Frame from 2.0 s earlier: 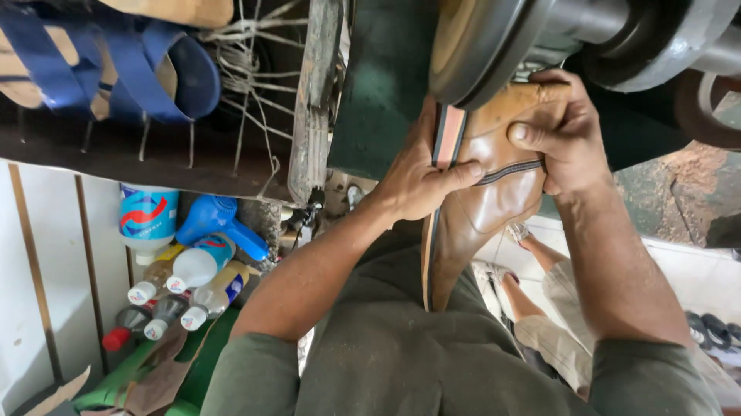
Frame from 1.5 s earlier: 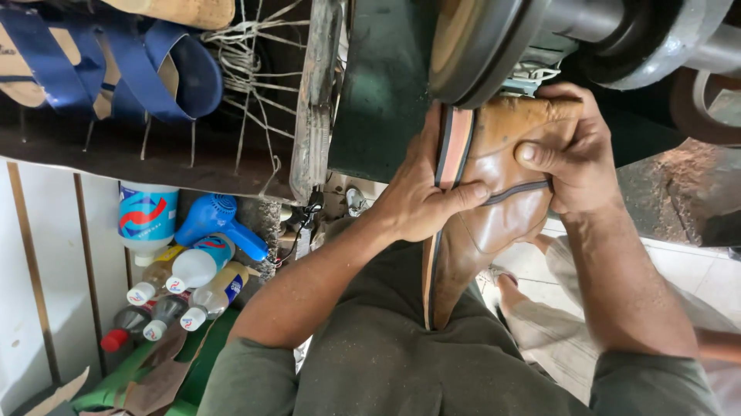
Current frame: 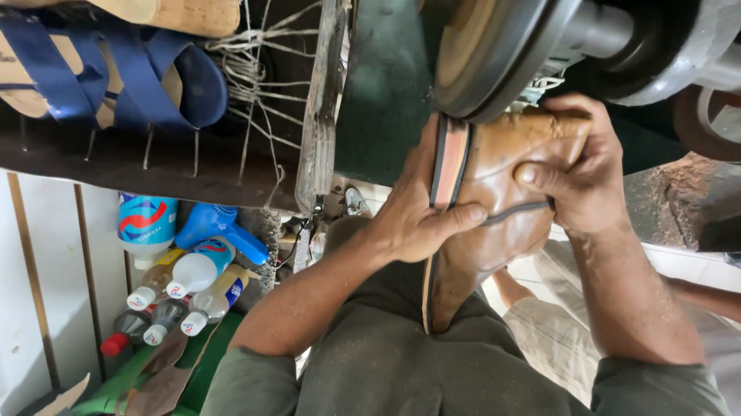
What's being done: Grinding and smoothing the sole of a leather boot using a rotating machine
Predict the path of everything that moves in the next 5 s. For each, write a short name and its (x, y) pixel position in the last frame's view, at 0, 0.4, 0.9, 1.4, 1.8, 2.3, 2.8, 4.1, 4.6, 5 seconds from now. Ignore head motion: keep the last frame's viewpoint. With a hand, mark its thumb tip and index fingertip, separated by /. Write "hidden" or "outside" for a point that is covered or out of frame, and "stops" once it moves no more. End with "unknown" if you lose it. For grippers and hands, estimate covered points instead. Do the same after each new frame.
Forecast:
brown leather boot: (492, 208) (492, 199) (491, 201) (489, 193) (496, 209) (486, 187) (494, 209) (485, 185) (494, 209) (489, 186)
left hand: (480, 211)/(439, 114) (483, 195)/(448, 100) (480, 200)/(441, 108) (484, 180)/(451, 97) (493, 203)/(447, 109) (484, 171)/(438, 95) (487, 202)/(444, 108) (476, 177)/(445, 91) (484, 213)/(444, 112) (477, 183)/(441, 97)
right hand: (523, 176)/(552, 106) (517, 162)/(544, 96) (518, 166)/(546, 99) (519, 148)/(543, 91) (530, 168)/(556, 105) (519, 138)/(537, 89) (527, 166)/(551, 106) (509, 145)/(531, 88) (528, 177)/(557, 103) (514, 150)/(539, 87)

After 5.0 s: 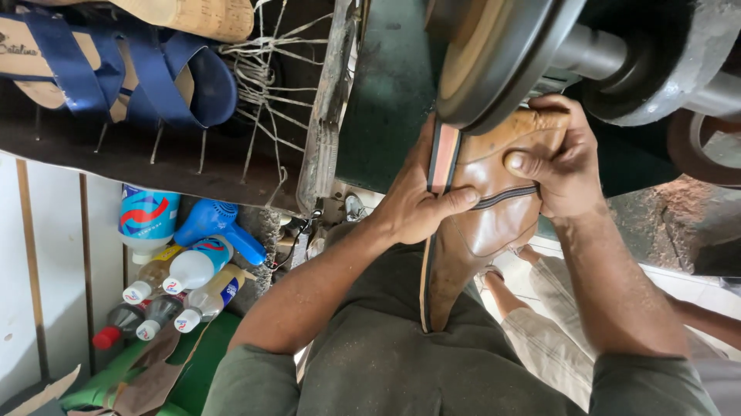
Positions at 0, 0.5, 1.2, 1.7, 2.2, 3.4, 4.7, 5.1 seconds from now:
brown leather boot: (486, 199) (493, 221) (492, 212) (484, 199) (490, 207) (493, 192) (481, 179) (482, 185)
left hand: (475, 195)/(443, 110) (480, 226)/(440, 127) (495, 206)/(446, 112) (492, 184)/(446, 100) (473, 223)/(440, 122) (476, 207)/(436, 112) (473, 172)/(433, 91) (475, 177)/(432, 95)
right hand: (512, 165)/(538, 105) (525, 194)/(558, 123) (518, 174)/(550, 115) (512, 157)/(539, 104) (521, 199)/(561, 125) (507, 183)/(555, 122) (502, 148)/(538, 97) (502, 151)/(535, 101)

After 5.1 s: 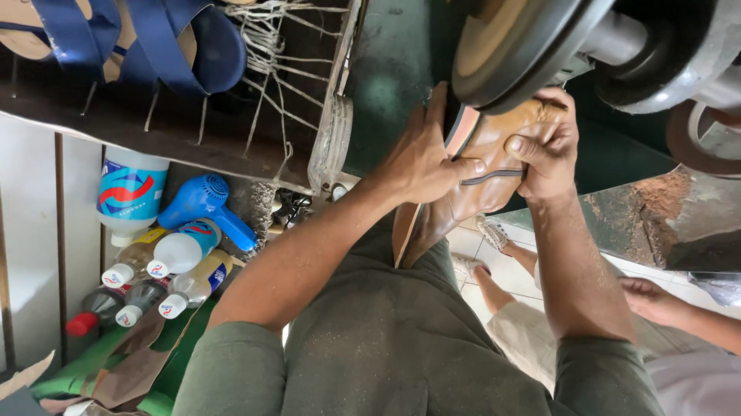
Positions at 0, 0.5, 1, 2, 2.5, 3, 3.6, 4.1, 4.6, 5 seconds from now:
brown leather boot: (486, 173) (496, 184) (490, 167) (497, 170) (495, 166) (509, 182) (503, 175) (504, 167) (501, 151) (500, 142)
left hand: (482, 163)/(441, 79) (484, 194)/(449, 95) (486, 168)/(449, 78) (483, 176)/(452, 89) (484, 162)/(457, 81) (489, 201)/(460, 110) (478, 197)/(443, 103) (468, 191)/(451, 107) (479, 179)/(442, 90) (488, 158)/(445, 89)
right hand: (509, 139)/(543, 91) (516, 172)/(564, 115) (504, 146)/(546, 88) (517, 154)/(555, 92) (514, 143)/(549, 82) (534, 182)/(578, 117) (516, 182)/(572, 118) (486, 192)/(537, 122) (483, 171)/(517, 108) (486, 148)/(514, 90)

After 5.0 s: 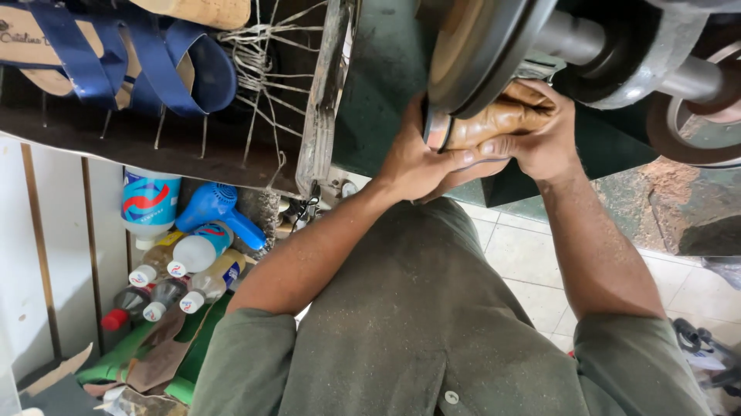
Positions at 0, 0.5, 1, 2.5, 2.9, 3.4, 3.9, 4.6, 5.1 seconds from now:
brown leather boot: (486, 136) (489, 151) (486, 140) (487, 154) (485, 143) (493, 159) (495, 154) (483, 148) (483, 152)
left hand: (475, 153)/(432, 88) (480, 168)/(435, 99) (478, 149)/(439, 92) (477, 162)/(443, 107) (475, 136)/(471, 114) (485, 168)/(460, 112) (486, 169)/(454, 110) (476, 160)/(444, 96) (471, 166)/(447, 103)
right hand: (472, 144)/(497, 87) (482, 167)/(505, 117) (477, 142)/(497, 105) (480, 155)/(506, 112) (491, 132)/(503, 76) (505, 160)/(528, 113) (492, 163)/(526, 114) (486, 156)/(518, 112) (489, 167)/(522, 119)

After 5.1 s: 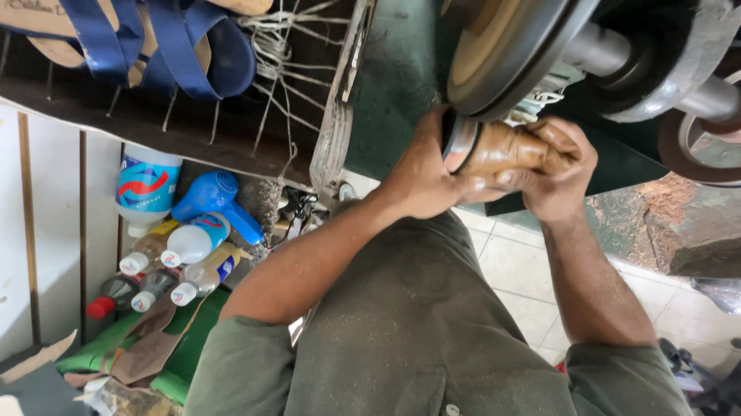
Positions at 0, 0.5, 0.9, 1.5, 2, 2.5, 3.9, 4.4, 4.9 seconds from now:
brown leather boot: (496, 157) (496, 159) (496, 152) (503, 159) (496, 148) (512, 162) (494, 141) (496, 146) (499, 148)
left hand: (484, 171)/(463, 105) (482, 177)/(458, 107) (491, 166)/(473, 110) (487, 191)/(458, 103) (476, 167)/(450, 104) (488, 192)/(454, 106) (497, 164)/(456, 84) (484, 166)/(461, 101) (485, 169)/(465, 100)
right hand: (499, 173)/(536, 127) (499, 177)/(536, 133) (498, 159)/(532, 117) (503, 196)/(541, 142) (501, 165)/(533, 112) (511, 198)/(550, 142) (495, 160)/(533, 113) (506, 168)/(540, 115) (509, 173)/(543, 117)

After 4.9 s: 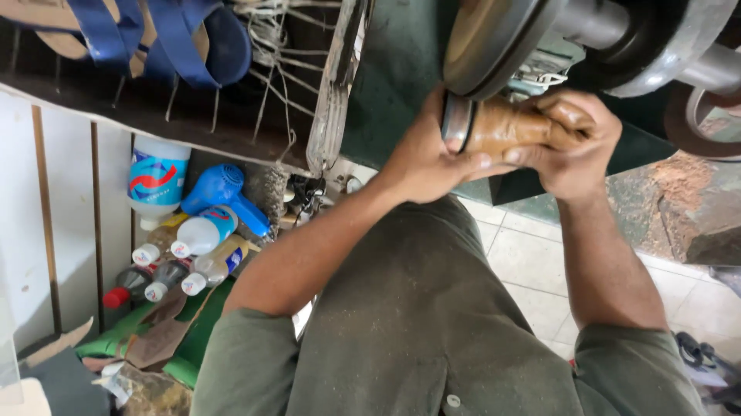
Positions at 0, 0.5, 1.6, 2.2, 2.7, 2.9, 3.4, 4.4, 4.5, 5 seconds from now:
brown leather boot: (498, 134) (494, 132) (498, 136) (498, 131) (500, 142) (500, 142) (497, 133) (432, 221) (433, 217) (462, 176)
left hand: (484, 156)/(463, 87) (480, 139)/(461, 89) (486, 160)/(458, 98) (489, 129)/(482, 105) (479, 159)/(461, 115) (480, 155)/(463, 109) (481, 141)/(465, 91) (418, 247)/(423, 192) (417, 244)/(425, 190) (449, 207)/(428, 130)
right hand: (508, 159)/(541, 101) (506, 140)/(541, 84) (510, 159)/(542, 104) (502, 122)/(525, 85) (515, 162)/(541, 115) (514, 157)/(543, 109) (504, 141)/(540, 89) (530, 256)/(508, 215) (524, 264)/(503, 211) (506, 175)/(477, 142)

